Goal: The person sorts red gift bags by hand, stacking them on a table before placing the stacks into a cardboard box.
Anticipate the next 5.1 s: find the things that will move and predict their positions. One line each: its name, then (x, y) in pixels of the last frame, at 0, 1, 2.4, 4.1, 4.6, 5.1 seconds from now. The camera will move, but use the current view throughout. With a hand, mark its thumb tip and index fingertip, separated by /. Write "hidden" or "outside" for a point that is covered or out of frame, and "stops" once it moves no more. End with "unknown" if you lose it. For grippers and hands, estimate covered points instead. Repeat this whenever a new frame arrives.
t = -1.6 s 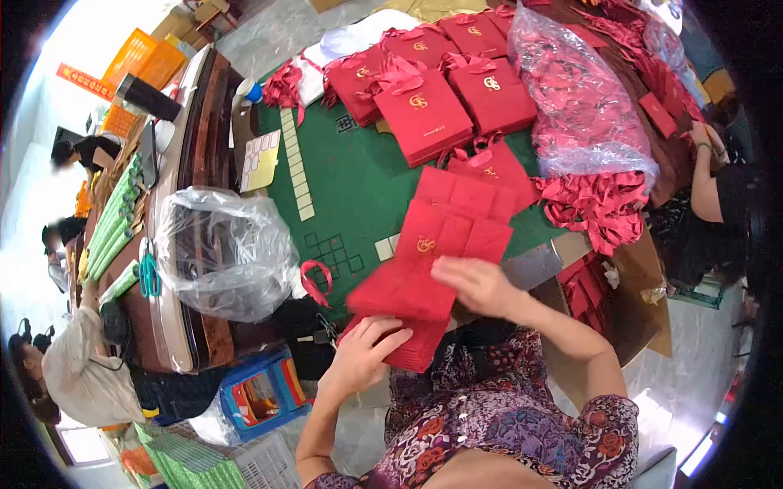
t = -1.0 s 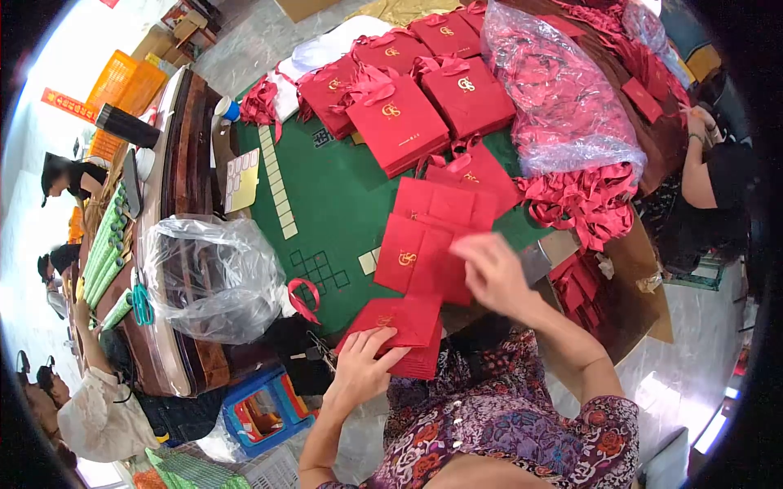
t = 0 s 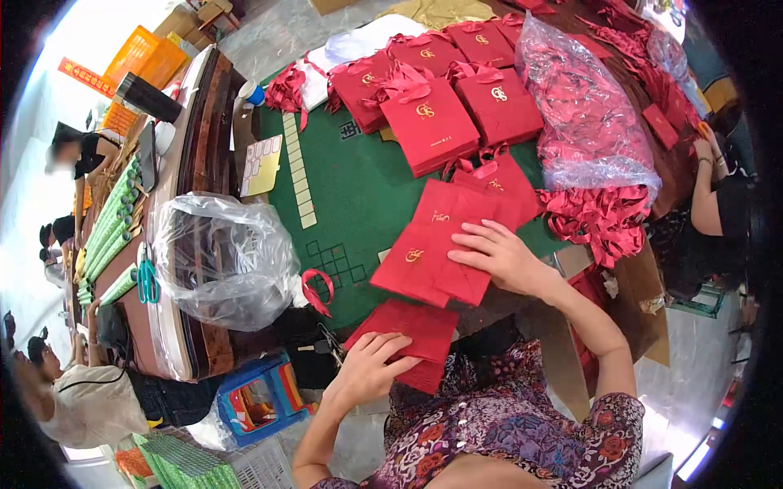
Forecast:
stack of flat red gift bags: (406, 342) (412, 329) (413, 307) (420, 313) stops
flat red gift bag: (465, 254) (518, 250) hidden hidden hidden hidden
left hand: (392, 371)/(415, 360) (396, 363)/(422, 346) (415, 348)/(350, 273) (422, 335)/(414, 304) (432, 340)/(397, 294) (424, 332)/(401, 304)
right hand: (488, 266)/(454, 254) (532, 266)/(516, 247) (438, 328)/(445, 287) (469, 337)/(472, 326) (469, 339)/(472, 333) (469, 339)/(473, 334)

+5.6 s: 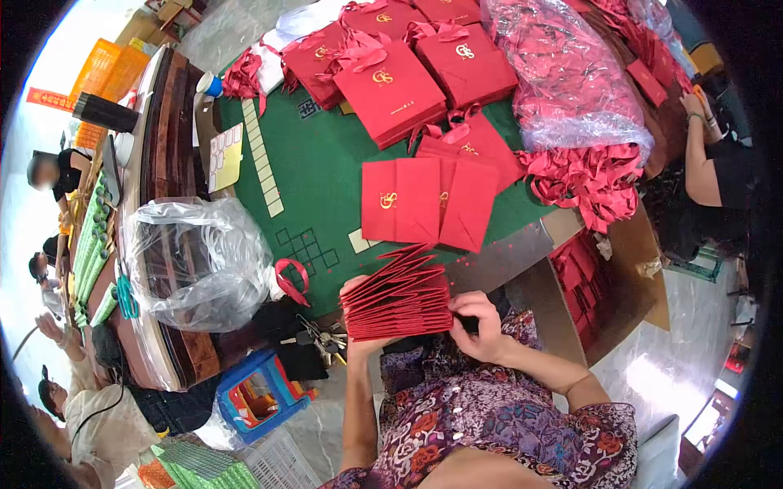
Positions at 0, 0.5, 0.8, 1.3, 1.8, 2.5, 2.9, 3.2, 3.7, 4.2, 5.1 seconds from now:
stack of flat red gift bags: (399, 300) (399, 300) (400, 301) (397, 304) (361, 262) (312, 147) (302, 150) (275, 137) (278, 123) (279, 112) (279, 115)
left hand: (415, 325)/(378, 282) (404, 311)/(366, 283) (416, 318)/(375, 282) (396, 322)/(368, 299) (352, 277)/(306, 236) (297, 166)/(296, 157) (286, 169)/(282, 159) (260, 149)/(258, 144) (263, 137)/(266, 135) (252, 124)/(247, 129) (383, 250)/(371, 218)
right hand: (450, 321)/(458, 310) (452, 324)/(451, 300) (446, 324)/(449, 298) (434, 319)/(418, 274) (380, 275)/(393, 237) (335, 162)/(338, 160) (399, 207)/(393, 189) (461, 227)/(459, 215) (475, 235)/(475, 224) (470, 224)/(500, 185) (466, 230)/(485, 201)

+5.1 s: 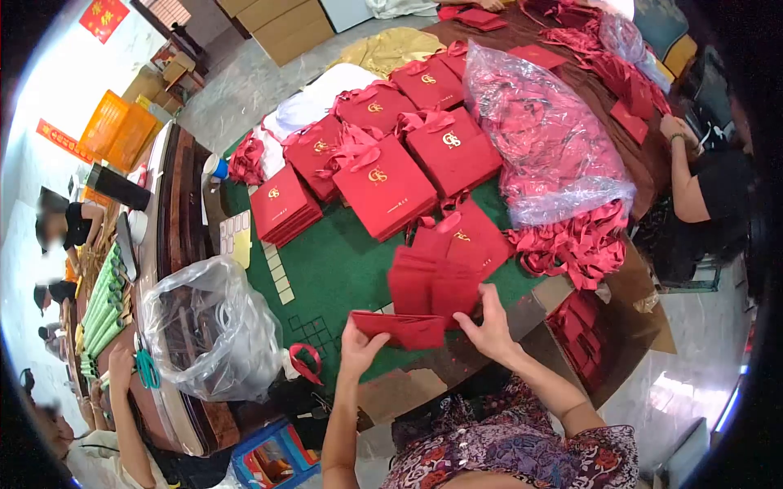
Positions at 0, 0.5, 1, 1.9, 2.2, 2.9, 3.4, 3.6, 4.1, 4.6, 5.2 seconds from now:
batch of flat red gift bags: (425, 300) (437, 287) (412, 338) (441, 360) (463, 353) (471, 355) (474, 359) (472, 361) (461, 371) (418, 393) (403, 382)
bundle of flat red gift bags: hidden hidden hidden hidden hidden hidden (552, 310) (566, 319) (595, 351) (491, 317) (400, 352)
left hand: (387, 337)/(375, 308) (421, 301)/(393, 261) (403, 339)/(387, 326) (432, 361)/(414, 350) (440, 353)/(428, 352) (452, 362)/(431, 358) (452, 364)/(432, 362) (451, 365)/(430, 362) (437, 376)/(422, 371) (400, 390)/(386, 384) (399, 384)/(351, 354)
right hand: (461, 314)/(476, 286) (461, 307)/(474, 275) (481, 331)/(472, 321) (581, 309)/(586, 303) (557, 305)/(571, 296) (552, 282)/(540, 290) (565, 293)/(558, 294) (578, 311)/(571, 311) (614, 352)/(604, 334) (521, 331)/(512, 285) (438, 349)/(420, 330)

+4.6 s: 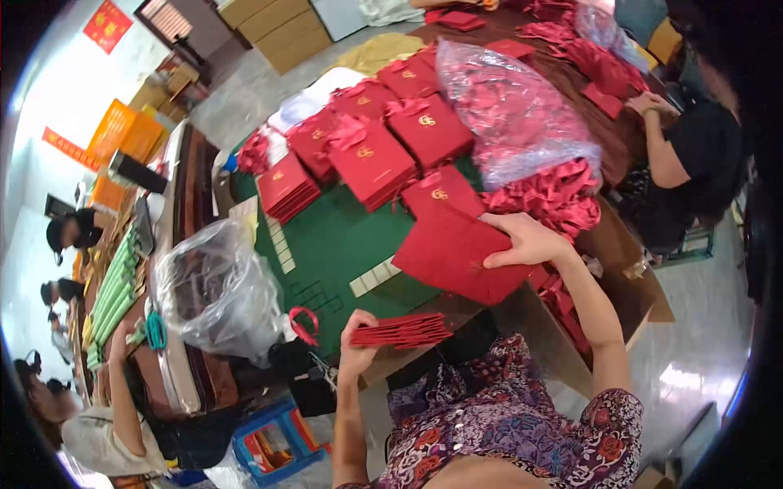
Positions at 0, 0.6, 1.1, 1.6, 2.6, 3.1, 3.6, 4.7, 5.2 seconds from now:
batch of flat red gift bags: (401, 331) (388, 321) (387, 325) (391, 315) (391, 317) (393, 314) (392, 320) stops
bundle of flat red gift bags: (462, 254) (384, 291) (386, 297) (409, 281) (400, 289) (404, 288) (411, 293) (471, 278) (417, 251)
left hand: (387, 335)/(373, 329) (386, 328)/(342, 302) (402, 335)/(348, 295) (397, 336)/(355, 301) (383, 338)/(355, 309) (380, 334)/(362, 298) (379, 334)/(365, 308) stops
right hand: (491, 265)/(479, 226) (418, 289)/(400, 269) (424, 306)/(394, 273) (448, 307)/(429, 253) (431, 318)/(435, 269) (433, 317)/(428, 268) (447, 333)/(433, 275) (501, 285)/(510, 263) (446, 260)/(452, 240)

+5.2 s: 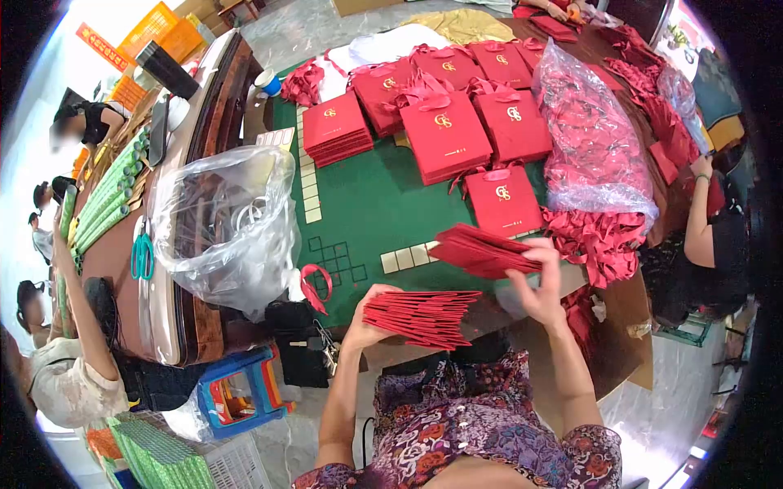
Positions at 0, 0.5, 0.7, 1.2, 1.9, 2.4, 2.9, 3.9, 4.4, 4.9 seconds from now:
batch of flat red gift bags: (421, 318) (419, 318) (421, 312) (424, 307) (423, 311) (424, 311) (427, 310) (430, 296) (431, 305) (433, 309)
bundle of flat red gift bags: (485, 252) (426, 279) (426, 283) hidden hidden hidden hidden hidden hidden hidden
flat red gift bag: hidden hidden hidden hidden hidden (460, 299) (463, 302) (541, 216) (479, 205) (442, 270)
left hand: (407, 326)/(397, 294) (407, 333)/(401, 295) (410, 328)/(399, 292) (408, 329)/(397, 297) (407, 330)/(398, 294) (410, 330)/(400, 291) (408, 327)/(398, 304) (409, 327)/(400, 307) (404, 329)/(401, 311) (410, 336)/(407, 311)
right hand: (510, 271)/(527, 254) (462, 298)/(454, 273) (469, 298)/(449, 273) (466, 322)/(477, 291) (465, 314)/(471, 294) (481, 307)/(485, 296) (471, 314)/(487, 295) (589, 219)/(584, 199) (511, 208)/(524, 185) (492, 284)/(461, 261)

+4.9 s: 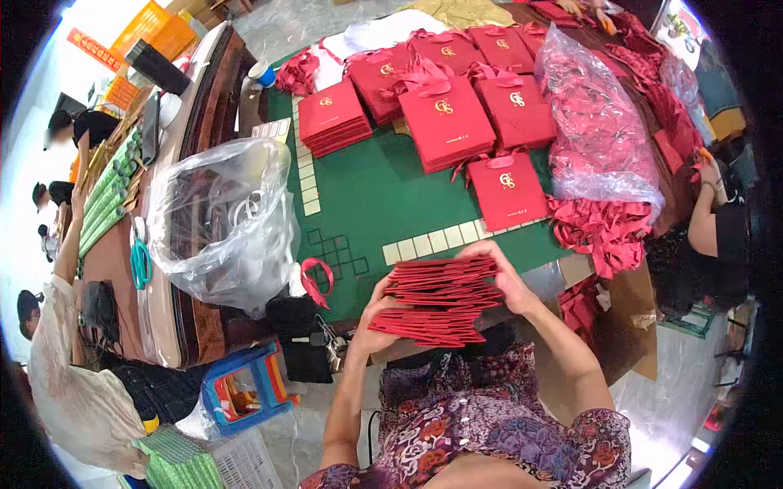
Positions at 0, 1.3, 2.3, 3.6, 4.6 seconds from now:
batch of flat red gift bags: (438, 303) (441, 294) (433, 276) (436, 294) (435, 304)
left hand: (414, 330)/(411, 305) (379, 295)/(407, 289) (426, 337)/(392, 271) (422, 328)/(399, 283) (425, 329)/(415, 291)
right hand: (499, 277)/(466, 253) (483, 285)/(486, 230) (417, 314)/(414, 306) (553, 272)/(556, 260) (505, 326)/(504, 311)

